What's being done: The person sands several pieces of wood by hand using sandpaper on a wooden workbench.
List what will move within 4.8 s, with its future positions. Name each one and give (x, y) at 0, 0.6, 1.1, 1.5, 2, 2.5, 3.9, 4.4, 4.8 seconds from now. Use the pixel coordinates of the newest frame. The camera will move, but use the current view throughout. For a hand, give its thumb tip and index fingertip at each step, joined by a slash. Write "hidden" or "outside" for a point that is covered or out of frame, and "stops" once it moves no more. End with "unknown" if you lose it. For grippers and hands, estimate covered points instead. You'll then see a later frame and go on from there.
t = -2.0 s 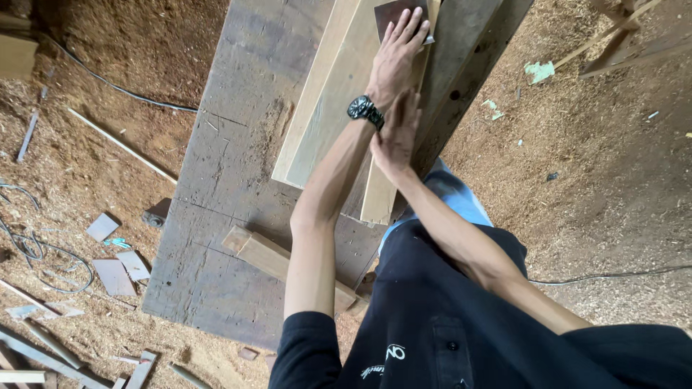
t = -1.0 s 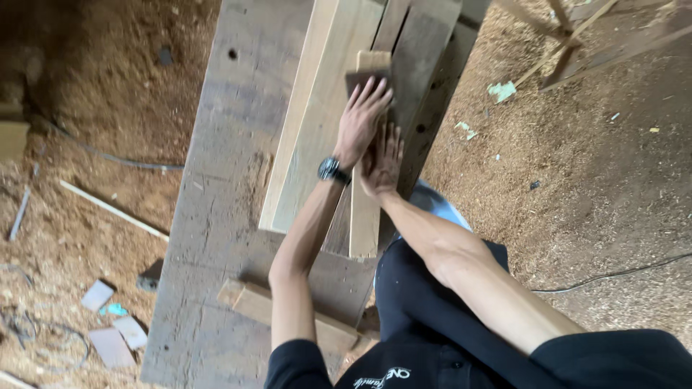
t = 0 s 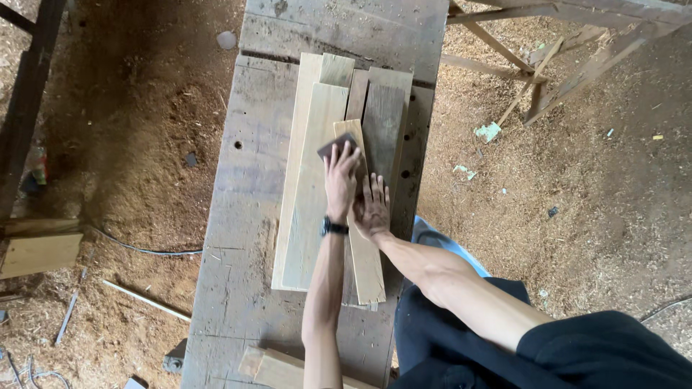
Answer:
dark brown sandpaper sheet: (339, 152) (346, 166) (349, 136) (345, 134) (341, 148) (335, 109) (346, 128) (352, 160) (343, 114)
short narrow light wooden plank: (359, 212) (356, 204) (356, 195) (357, 195) (357, 195) (359, 188) (356, 197) (356, 210) (356, 207)
left hand: (353, 165)/(358, 150) (354, 183)/(363, 164) (359, 154)/(370, 136) (354, 149)/(364, 134) (354, 165)/(360, 147) (354, 119)/(359, 105) (359, 142)/(366, 129) (362, 174)/(371, 160) (362, 121)/(365, 113)
right hand: (355, 201)/(367, 177) (347, 201)/(364, 174) (348, 192)/(365, 166) (351, 191)/(365, 167) (347, 196)/(366, 168) (355, 188)/(366, 163) (349, 194)/(365, 168) stops

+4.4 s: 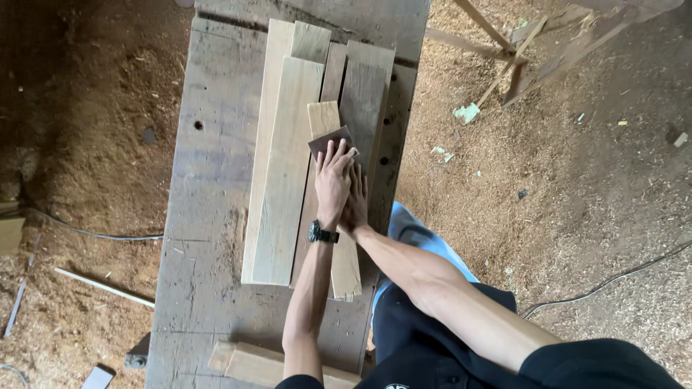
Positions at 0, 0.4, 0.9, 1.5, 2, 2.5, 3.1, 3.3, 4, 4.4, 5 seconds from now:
dark brown sandpaper sheet: (332, 146) (323, 94) (320, 121) (324, 141) (319, 105) (314, 108) (321, 135) (309, 92) (312, 107) (320, 127) (316, 105)
left hand: (343, 162)/(352, 147) (344, 103)/(348, 93) (338, 134)/(343, 121) (339, 153)/(345, 141) (336, 117)/(343, 107) (332, 122)/(338, 110) (334, 151)/(341, 135) (329, 102)/(334, 94) (331, 119)/(337, 107) (331, 144)/(342, 126) (330, 122)/(341, 105)
right hand: (321, 194)/(344, 162) (321, 192)/(342, 160) (319, 191)/(342, 159) (318, 189)/(343, 156) (321, 187)/(341, 156) (322, 186)/(340, 156) (323, 184)/(339, 156) (329, 181)/(340, 156) (316, 188)/(341, 155) stops

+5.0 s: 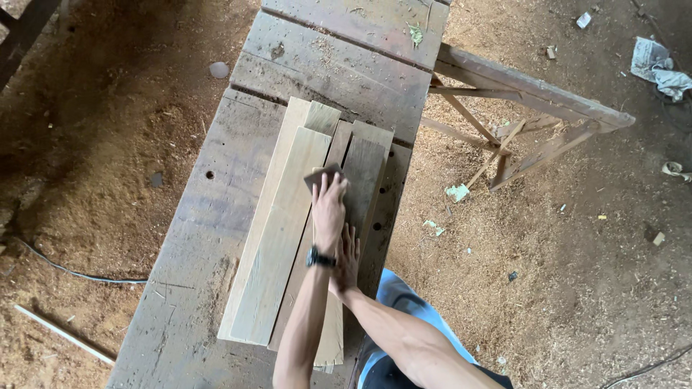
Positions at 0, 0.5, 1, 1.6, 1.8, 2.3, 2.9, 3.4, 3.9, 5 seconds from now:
dark brown sandpaper sheet: (324, 180) (319, 168) (326, 183) (329, 197) (329, 175) (333, 204) (328, 194) (318, 164) (314, 167) (313, 189)
left hand: (335, 196)/(345, 182) (337, 177)/(339, 170) (331, 201)/(343, 188) (329, 214)/(346, 202) (329, 192)/(345, 183) (331, 219)/(349, 207) (332, 211)/(344, 199) (332, 175)/(337, 167) (322, 184)/(333, 171) (323, 205)/(332, 192)

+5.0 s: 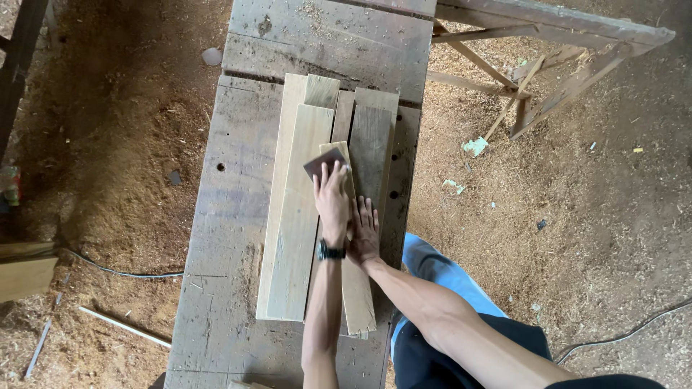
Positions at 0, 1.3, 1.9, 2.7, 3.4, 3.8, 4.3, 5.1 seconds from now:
dark brown sandpaper sheet: (325, 166) (326, 135) (323, 135) (319, 136) (319, 135) (328, 168) (323, 148) (319, 165)
left hand: (338, 181)/(345, 166) (342, 145)/(346, 136) (336, 147)/(343, 137) (332, 146)/(338, 136) (332, 145)/(338, 137) (337, 186)/(346, 168) (336, 161)/(342, 150) (327, 182)/(334, 165)

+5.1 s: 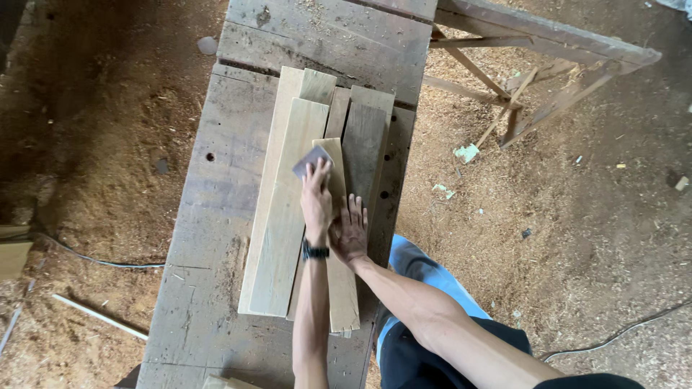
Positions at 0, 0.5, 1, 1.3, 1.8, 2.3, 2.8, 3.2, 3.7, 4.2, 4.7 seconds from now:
dark brown sandpaper sheet: (313, 164) (312, 155) (317, 214) (315, 153) (316, 203) (309, 161) (308, 187) (311, 209) (305, 157) (309, 217) (306, 165)
left hand: (320, 181)/(328, 164) (321, 171)/(331, 154) (329, 223)/(331, 206) (329, 163)/(334, 149) (326, 215)/(330, 197) (317, 175)/(316, 155) (319, 198)/(318, 179) (324, 223)/(321, 208) (316, 180)/(319, 156) (320, 233)/(319, 214) (316, 186)/(316, 165)

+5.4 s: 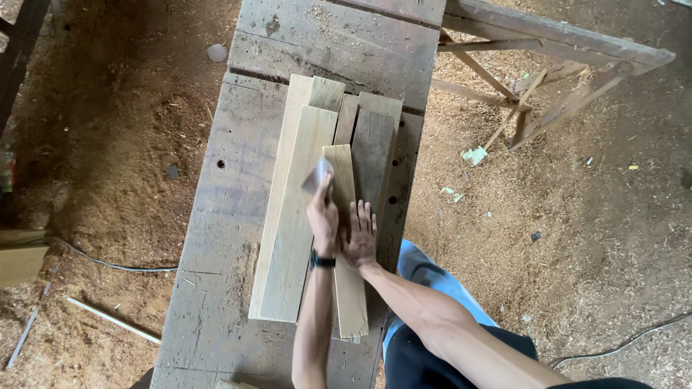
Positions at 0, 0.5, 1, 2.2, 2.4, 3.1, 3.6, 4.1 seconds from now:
dark brown sandpaper sheet: (318, 176) (322, 265) (321, 199) (323, 290) (324, 285) (316, 273) (316, 279) (305, 200)
short narrow light wooden plank: (345, 240) (342, 241) (344, 240) (340, 239) (340, 238) (336, 226) (335, 228) (331, 219)
left hand: (326, 198)/(326, 177) (328, 286)/(332, 265) (331, 224)/(331, 203) (330, 313)/(333, 288) (333, 312)/(335, 284) (326, 293)/(327, 270) (324, 300)/(327, 275) (315, 218)/(317, 197)
right hand: (341, 228)/(355, 203) (341, 230)/(352, 206) (342, 229)/(354, 205) (340, 227)/(348, 204) (340, 226)/(348, 203) (339, 217)/(345, 197) (338, 219)/(345, 198) (333, 207)/(341, 187)

